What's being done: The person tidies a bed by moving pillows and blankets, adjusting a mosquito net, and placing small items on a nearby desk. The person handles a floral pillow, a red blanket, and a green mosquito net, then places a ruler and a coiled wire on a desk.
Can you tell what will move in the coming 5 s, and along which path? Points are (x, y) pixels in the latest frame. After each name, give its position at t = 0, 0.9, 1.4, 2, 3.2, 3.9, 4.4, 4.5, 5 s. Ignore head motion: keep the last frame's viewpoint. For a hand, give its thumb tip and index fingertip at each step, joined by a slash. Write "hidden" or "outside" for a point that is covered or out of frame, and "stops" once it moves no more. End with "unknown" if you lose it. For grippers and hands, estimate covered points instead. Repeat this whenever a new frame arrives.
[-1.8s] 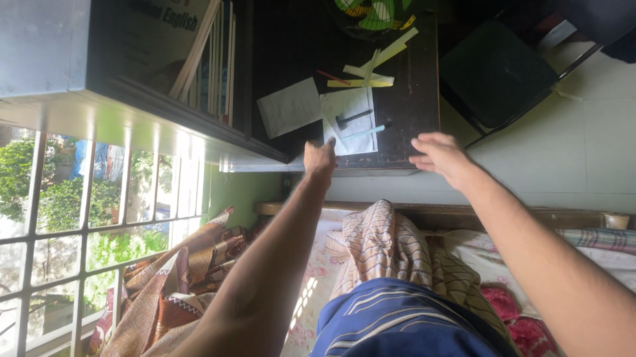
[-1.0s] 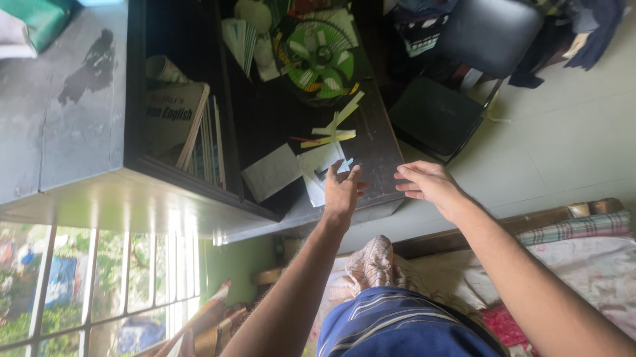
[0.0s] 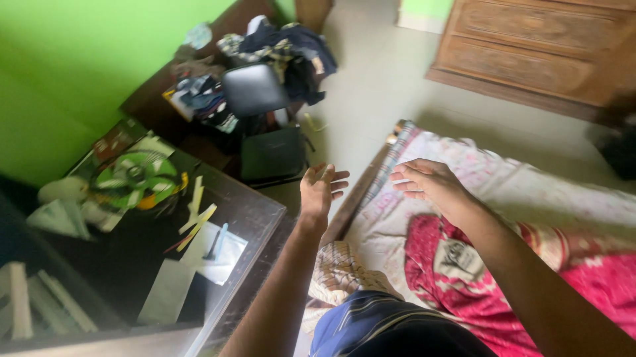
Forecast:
left hand: (329, 167)/(326, 163) outside outside outside unknown
right hand: (404, 167)/(396, 172) outside outside outside unknown

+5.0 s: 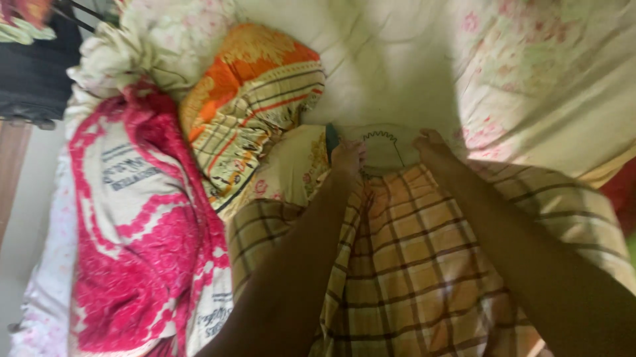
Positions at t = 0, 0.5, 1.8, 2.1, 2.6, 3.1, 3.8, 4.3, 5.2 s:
left hand: (361, 139)/(360, 145) (371, 162)/(371, 165) (107, 128)/(121, 91) outside unknown
right hand: (415, 139)/(420, 130) (401, 164)/(409, 154) (240, 79)/(249, 104) unknown

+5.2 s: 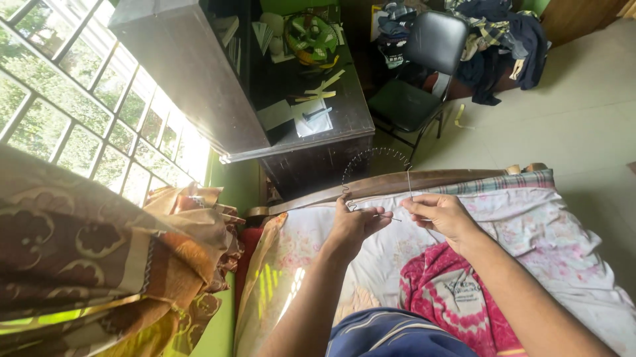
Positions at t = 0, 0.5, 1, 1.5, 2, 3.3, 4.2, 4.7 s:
zigzag wire hairband: (378, 171) (354, 114) (316, 96) (308, 107) (307, 107) hidden hidden hidden
left hand: (373, 211)/(352, 194) (337, 141)/(335, 137) (301, 119)/(301, 116) (302, 116)/(304, 113) (296, 110)/(299, 105) (293, 50)/(287, 51) (382, 27)/(383, 24) (511, 38)/(516, 38)
right hand: (408, 206)/(405, 207) (377, 135)/(380, 131) (331, 102)/(335, 104) (317, 108)/(322, 112) (323, 120)/(323, 122) (315, 49)/(315, 56) (406, 31)/(401, 41) (546, 56)/(535, 66)

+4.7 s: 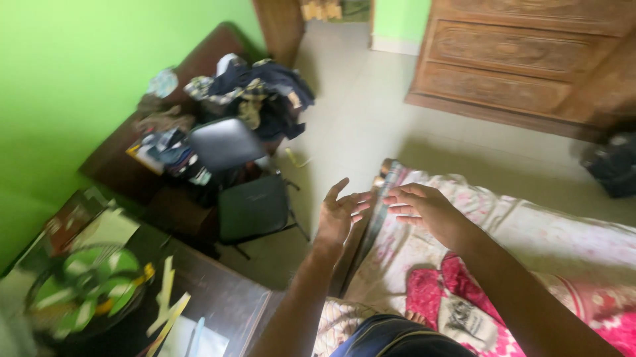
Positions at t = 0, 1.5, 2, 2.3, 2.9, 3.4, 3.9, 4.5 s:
left hand: (352, 197)/(346, 181) outside outside outside outside outside outside outside
right hand: (400, 191)/(391, 194) outside outside outside outside outside outside outside

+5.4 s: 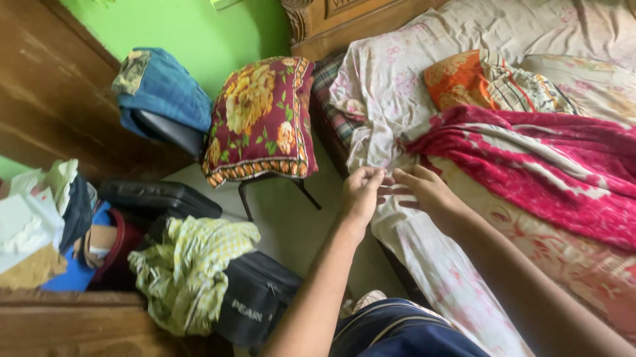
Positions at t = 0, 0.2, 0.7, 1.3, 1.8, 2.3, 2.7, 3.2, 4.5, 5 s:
orange and cream striped pillow: (492, 87) (492, 87) (492, 87) (492, 87) (492, 87) (492, 87) (492, 87) (488, 82) (410, 63) (375, 63)
left hand: (381, 169)/(386, 175) (356, 134)/(361, 139) (369, 72)/(373, 79) (424, 50)/(427, 55) (448, 58)/(451, 63) (453, 85)/(455, 89) (458, 96)/(448, 109) (468, 96)/(456, 116) (381, 65)/(387, 71) (359, 79)/(366, 96)
right hand: (399, 171)/(394, 176) (381, 141)/(378, 148) (409, 81)/(404, 90) (457, 63)/(451, 75) (465, 70)/(481, 67) (458, 116)/(467, 93) (458, 131)/(473, 103) (469, 128)/(474, 108) (432, 89)/(426, 90) (378, 96)/(377, 102)

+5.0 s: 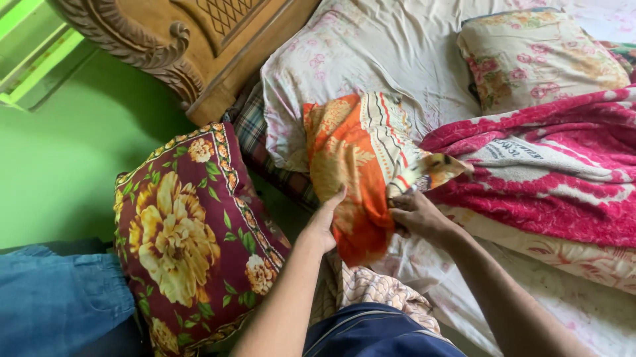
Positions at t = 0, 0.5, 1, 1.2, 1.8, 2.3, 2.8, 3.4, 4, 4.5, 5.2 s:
orange and cream striped pillow: (364, 169) (352, 201) (344, 200) (344, 193) (345, 182) (350, 184) (349, 202) (198, 252) (118, 272) (110, 265) (127, 241)
left hand: (343, 189)/(355, 197) (330, 240)/(344, 240) (319, 241)/(314, 250) (309, 202)/(299, 212) (321, 197)/(292, 196) (329, 189)/(312, 194) (317, 193)/(308, 198) (140, 234)/(127, 228) (111, 270)/(94, 275) (148, 243)/(107, 227) (341, 206)/(323, 166)
right hand: (389, 213)/(392, 222) (375, 248)/(374, 258) (394, 228)/(402, 224) (386, 222)/(400, 216) (373, 208)/(397, 210) (381, 222)/(386, 225) (392, 223)/(394, 210) (258, 225)/(259, 196) (183, 252)/(196, 233) (184, 237)/(206, 221) (381, 210)/(386, 204)

